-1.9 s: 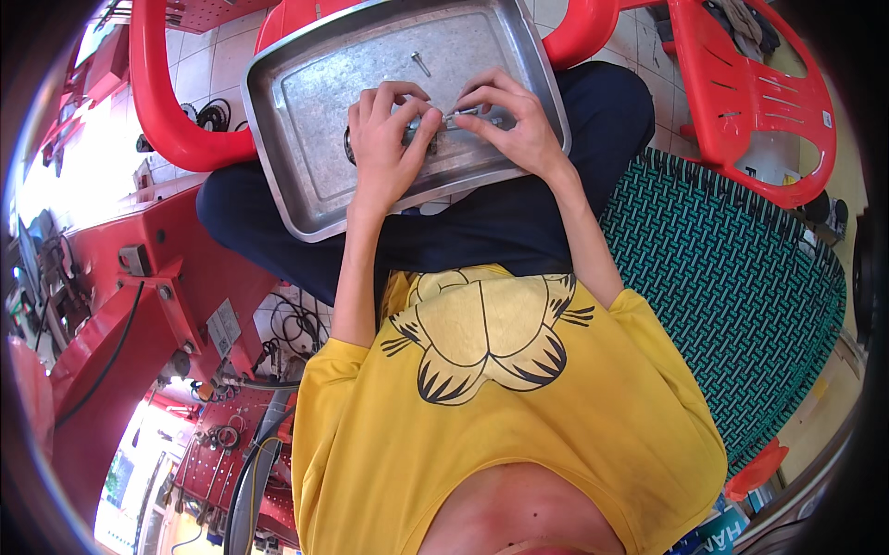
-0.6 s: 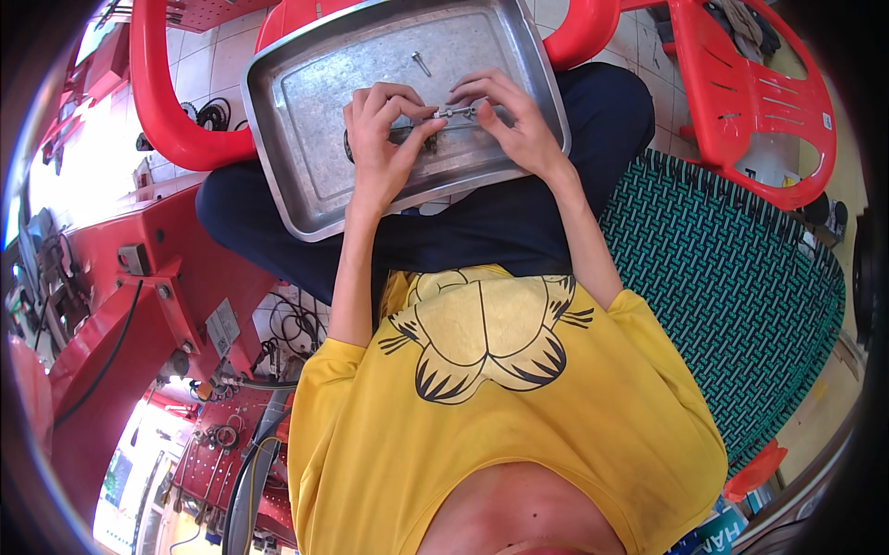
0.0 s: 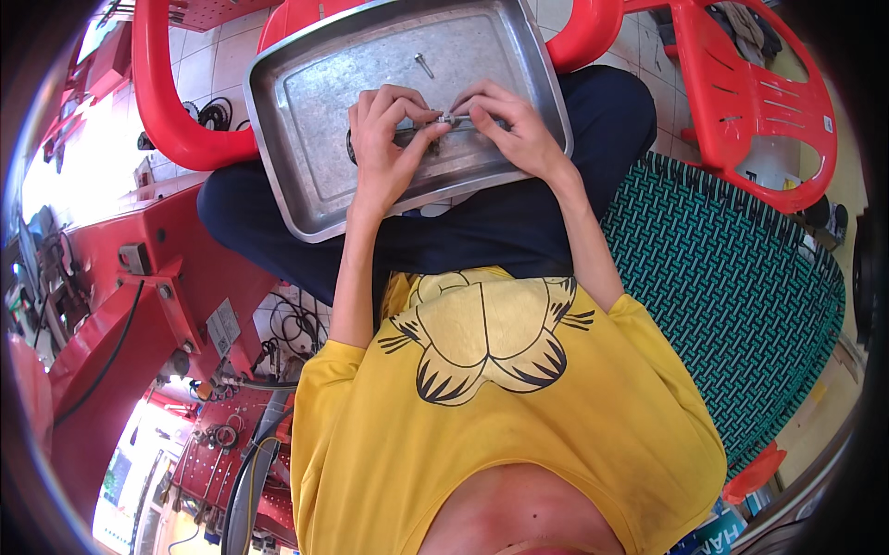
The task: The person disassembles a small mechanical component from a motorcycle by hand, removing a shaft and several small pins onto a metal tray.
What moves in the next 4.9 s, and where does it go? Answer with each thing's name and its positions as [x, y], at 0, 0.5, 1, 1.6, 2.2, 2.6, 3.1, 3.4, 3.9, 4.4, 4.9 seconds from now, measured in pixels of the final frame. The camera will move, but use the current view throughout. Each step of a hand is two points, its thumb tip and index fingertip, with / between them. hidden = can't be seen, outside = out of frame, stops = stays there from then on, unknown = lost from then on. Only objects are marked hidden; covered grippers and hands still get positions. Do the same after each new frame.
left hand: [442, 127]/[428, 120] [445, 131]/[434, 117] [446, 127]/[435, 113] [447, 125]/[435, 113] [443, 120]/[441, 105] stops

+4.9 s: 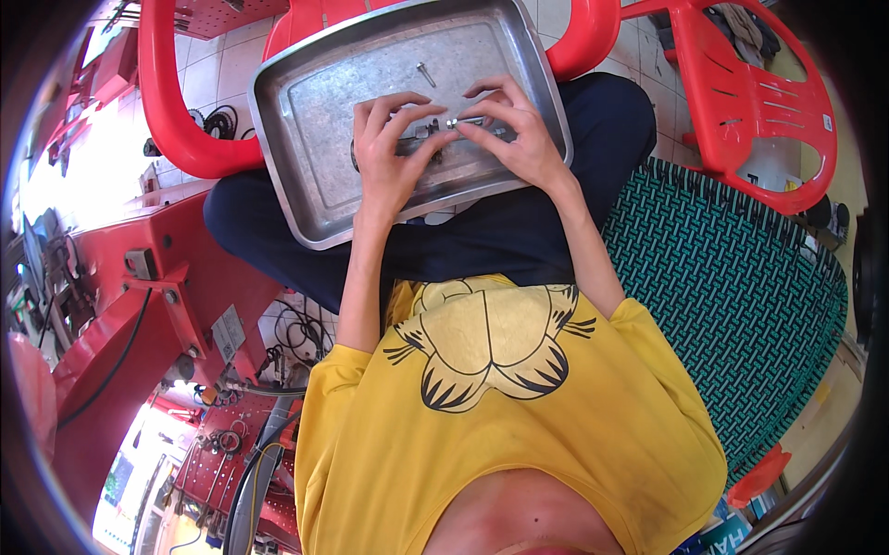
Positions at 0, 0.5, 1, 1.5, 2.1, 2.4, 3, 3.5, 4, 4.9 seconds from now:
small steel bolt with nut: [465, 121] [468, 120] [470, 117] [475, 132] [474, 136] [474, 133] [473, 132] [473, 129] [469, 128] [462, 131]

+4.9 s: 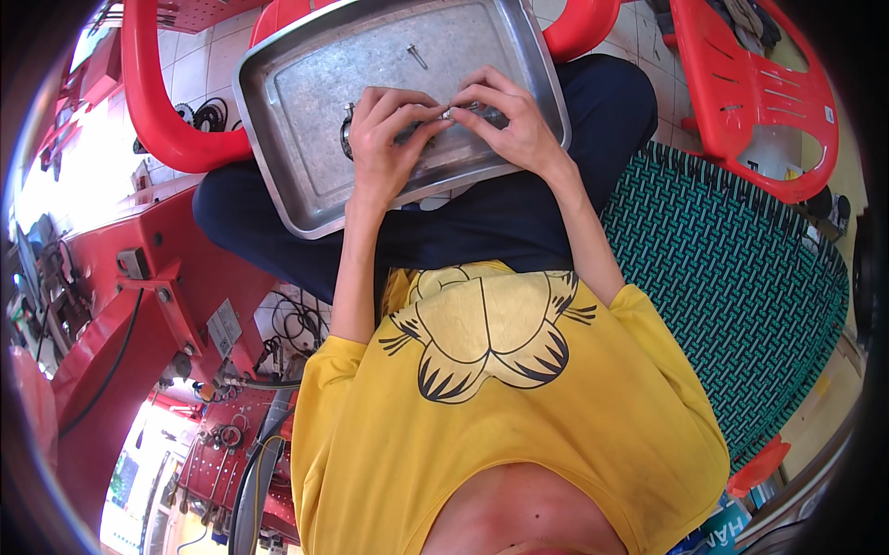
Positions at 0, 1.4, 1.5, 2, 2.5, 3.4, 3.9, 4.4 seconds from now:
small steel bolt with nut: [454, 111] [473, 82] [471, 73] [481, 31] stops
left hand: [439, 123]/[438, 108] [433, 108]/[434, 89] [432, 109]/[433, 90] [432, 107]/[432, 90] [432, 105]/[430, 89] [429, 104]/[431, 89] [428, 98]/[427, 83] [405, 59]/[409, 45]
right hand: [453, 119]/[454, 107] [474, 85]/[475, 71] [475, 85]/[478, 62] [466, 108]/[470, 71] [466, 110]/[458, 80] [489, 103]/[484, 65] [501, 116]/[495, 84] [500, 113]/[495, 94]

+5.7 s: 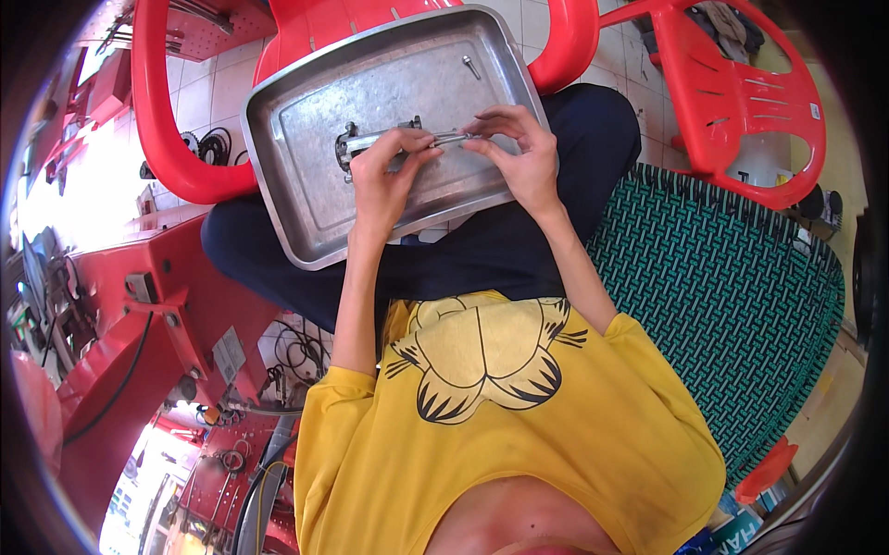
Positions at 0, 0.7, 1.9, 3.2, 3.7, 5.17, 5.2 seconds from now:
slim silver bolt: [447, 140] [446, 139] [415, 117] [411, 118] [412, 114] [437, 129] [439, 129]
left hand: [431, 150]/[419, 146] [433, 149]/[422, 146] [404, 130]/[393, 132] [403, 128]/[390, 131] [401, 127]/[387, 129] [425, 136]/[418, 129] [425, 137]/[420, 129]
right hand: [465, 144]/[476, 116] [464, 140]/[471, 118] [487, 143]/[488, 107] [436, 146]/[428, 106] [433, 127]/[429, 102] [454, 129]/[450, 119] [454, 129]/[450, 118]

